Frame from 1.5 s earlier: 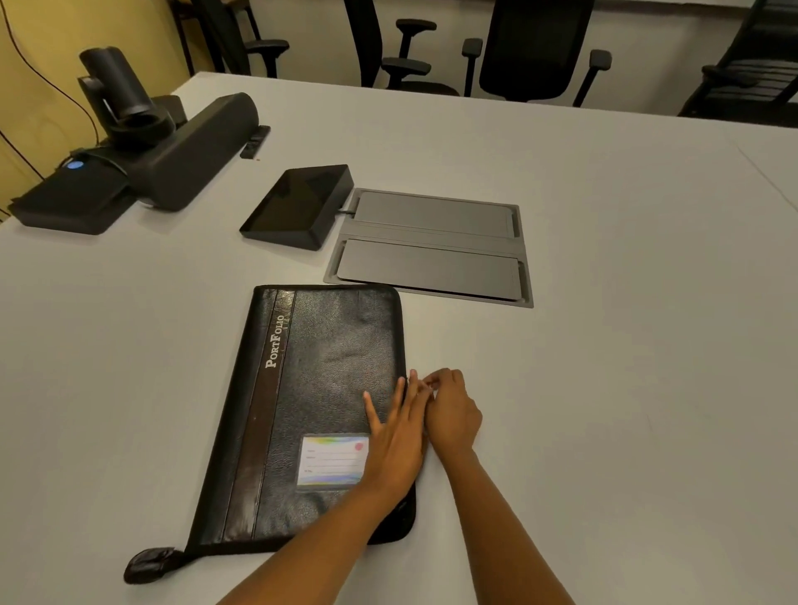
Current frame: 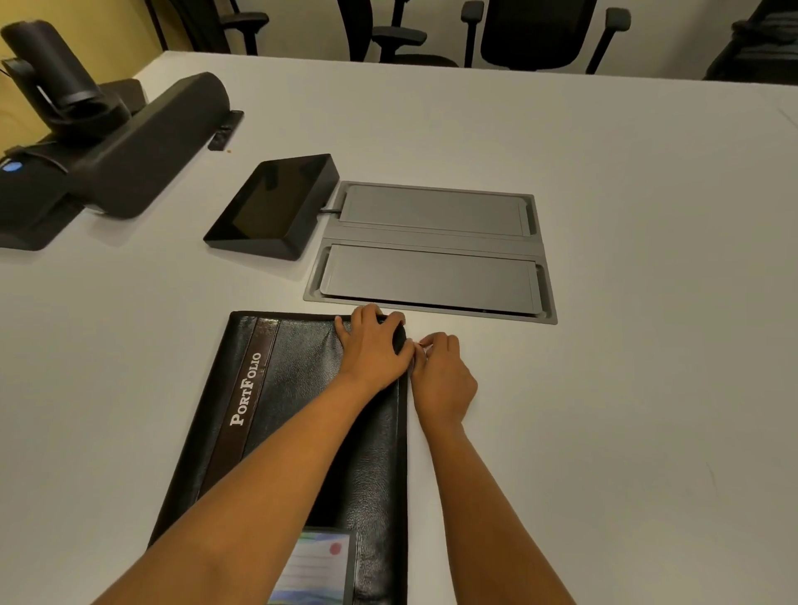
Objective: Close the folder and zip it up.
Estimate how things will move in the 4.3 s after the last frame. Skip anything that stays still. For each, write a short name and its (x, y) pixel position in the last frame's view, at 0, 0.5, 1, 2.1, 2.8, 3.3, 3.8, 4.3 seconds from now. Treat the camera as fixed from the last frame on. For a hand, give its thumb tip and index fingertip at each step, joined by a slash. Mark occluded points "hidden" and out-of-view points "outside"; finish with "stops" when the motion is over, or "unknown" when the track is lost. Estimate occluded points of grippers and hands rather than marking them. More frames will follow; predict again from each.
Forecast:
black leather portfolio folder: (297, 462) (295, 460) (295, 460) (305, 471) (311, 475) stops
left hand: (408, 339)/(400, 320) (408, 320)/(406, 322) (374, 300)/(368, 306) (371, 296)/(367, 304) (340, 305)/(341, 312) (292, 303)/(286, 312) (317, 309)/(315, 312) (292, 317)/(286, 298)
right hand: (421, 345)/(428, 346) (420, 349)/(423, 350) (393, 360)/(403, 386) (395, 342)/(400, 349) (393, 324)/(402, 328) (394, 325)/(403, 326) (349, 325)/(348, 316) (302, 317)/(305, 316)

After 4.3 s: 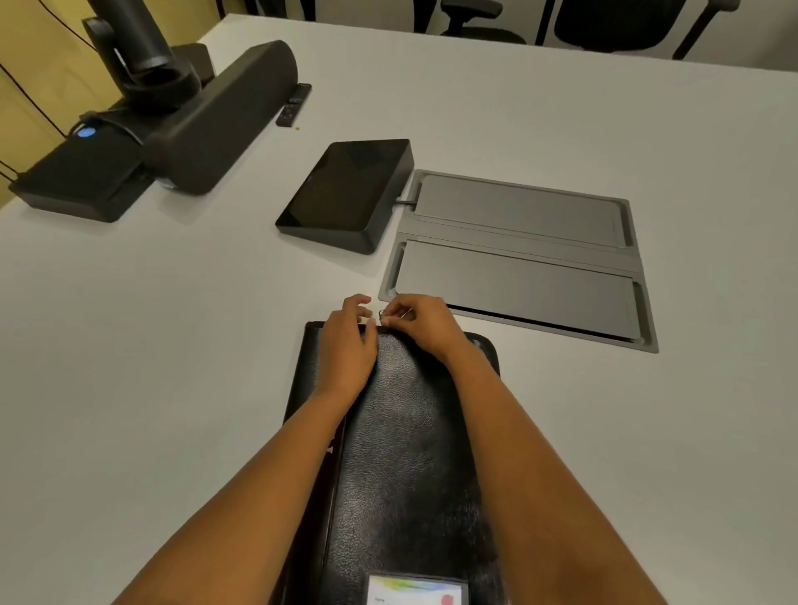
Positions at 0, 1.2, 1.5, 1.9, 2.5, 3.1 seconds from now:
black leather portfolio folder: (389, 489) (394, 484) (396, 484) (391, 485) (385, 520) (375, 544)
left hand: (372, 319)/(366, 298) (341, 329)/(307, 306) (341, 323)/(307, 301) (342, 339)/(312, 305) (306, 504)/(276, 453) outside/(251, 580)
right hand: (382, 321)/(384, 318) (327, 308)/(325, 297) (382, 311)/(381, 309) (456, 349)/(467, 327) (485, 511)/(504, 470) outside/(513, 593)

